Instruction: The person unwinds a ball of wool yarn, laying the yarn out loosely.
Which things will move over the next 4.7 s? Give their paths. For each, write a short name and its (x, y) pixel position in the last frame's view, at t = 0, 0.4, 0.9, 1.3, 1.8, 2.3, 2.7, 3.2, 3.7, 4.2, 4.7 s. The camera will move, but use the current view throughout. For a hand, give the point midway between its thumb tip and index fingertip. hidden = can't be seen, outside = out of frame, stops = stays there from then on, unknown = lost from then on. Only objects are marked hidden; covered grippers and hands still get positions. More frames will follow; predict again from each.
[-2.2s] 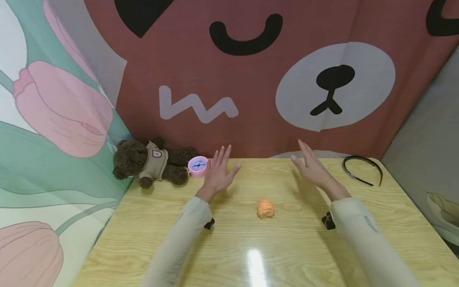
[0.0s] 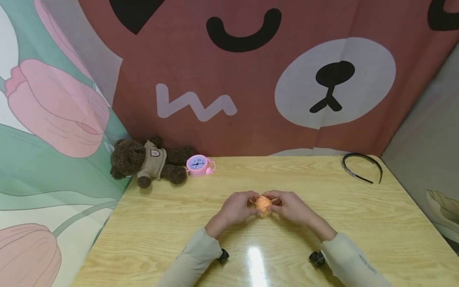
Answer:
orange yarn ball: (263, 206) (264, 194) (262, 184) (259, 179) (258, 181) (260, 183) (259, 184) (254, 180) stops
left hand: (263, 205) (264, 192) (266, 184) (262, 179) (264, 179) (263, 179) (266, 182) (260, 176) (259, 178) (260, 176) (261, 171)
right hand: (267, 202) (268, 191) (268, 183) (267, 178) (265, 179) (270, 177) (274, 175) (288, 168) (309, 160) (299, 165) (261, 182)

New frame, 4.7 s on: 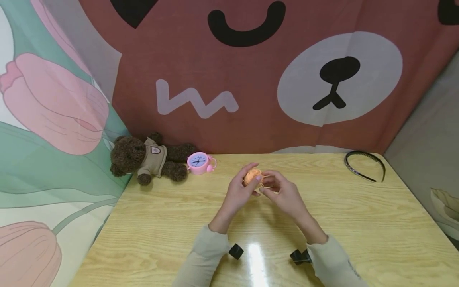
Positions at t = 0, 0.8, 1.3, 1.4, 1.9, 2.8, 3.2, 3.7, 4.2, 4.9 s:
orange yarn ball: (252, 177) (254, 178) (255, 179) (256, 180) (254, 180) (240, 172) (246, 175) (257, 180) (247, 176) (241, 172)
left hand: (263, 170) (266, 177) (268, 177) (268, 177) (266, 178) (252, 170) (258, 173) (268, 179) (260, 175) (253, 170)
right hand: (263, 181) (265, 180) (268, 180) (270, 179) (289, 170) (360, 160) (329, 159) (260, 184) (282, 178) (342, 161)

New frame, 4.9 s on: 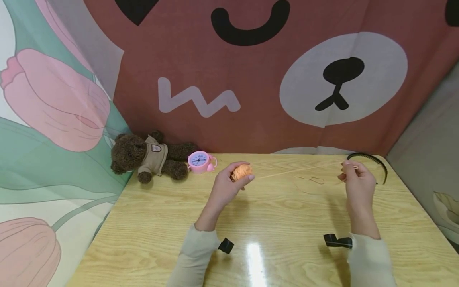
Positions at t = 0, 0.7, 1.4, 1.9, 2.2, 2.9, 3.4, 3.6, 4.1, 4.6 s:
orange yarn ball: (242, 172) (241, 171) (256, 182) (248, 178) (248, 177) (240, 171) (235, 171) (236, 172) (249, 179) (251, 179)
left hand: (254, 170) (254, 170) (268, 182) (261, 178) (260, 177) (250, 168) (247, 168) (249, 169) (264, 177) (264, 178)
right hand: (344, 162) (353, 164) (271, 184) (307, 166) (325, 162) (344, 161) (368, 164) (363, 165) (276, 176) (274, 181)

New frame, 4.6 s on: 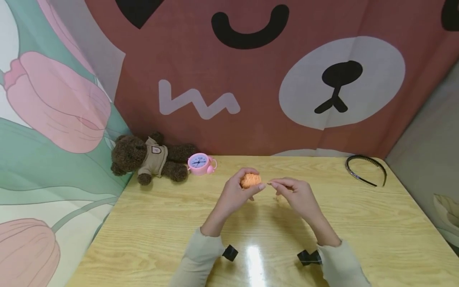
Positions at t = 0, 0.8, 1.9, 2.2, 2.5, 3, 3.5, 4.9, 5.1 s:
orange yarn ball: (250, 181) (245, 173) (239, 170) (248, 175) (259, 187) (255, 184) (247, 177) (227, 164) (230, 165)
left hand: (263, 179) (254, 171) (245, 166) (254, 171) (266, 181) (263, 180) (258, 176) (230, 158) (233, 160)
right hand: (273, 183) (326, 162) (358, 164) (317, 163) (271, 181) (280, 180) (293, 172) (357, 162) (350, 163)

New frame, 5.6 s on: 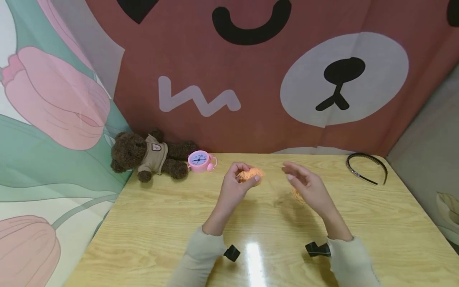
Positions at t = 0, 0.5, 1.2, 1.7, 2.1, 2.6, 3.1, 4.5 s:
orange yarn ball: (250, 175) (252, 176) (243, 170) (240, 169) (250, 176) (251, 179) (252, 178) (239, 166)
left hand: (256, 174) (262, 173) (251, 167) (246, 165) (257, 170) (260, 174) (258, 174) (246, 163)
right hand: (289, 169) (276, 182) (336, 159) (356, 166) (301, 167) (273, 186) (307, 166) (349, 163)

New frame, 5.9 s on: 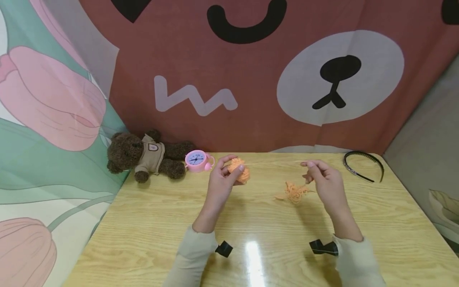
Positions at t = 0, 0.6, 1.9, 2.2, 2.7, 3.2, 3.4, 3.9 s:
orange yarn ball: (238, 170) (234, 168) (255, 179) (254, 180) (244, 174) (235, 170) (234, 170) (247, 178)
left hand: (243, 161) (238, 160) (262, 177) (262, 178) (253, 172) (245, 167) (244, 167) (258, 175)
right hand: (306, 163) (354, 156) (275, 176) (268, 186) (313, 162) (354, 160) (360, 163) (287, 170)

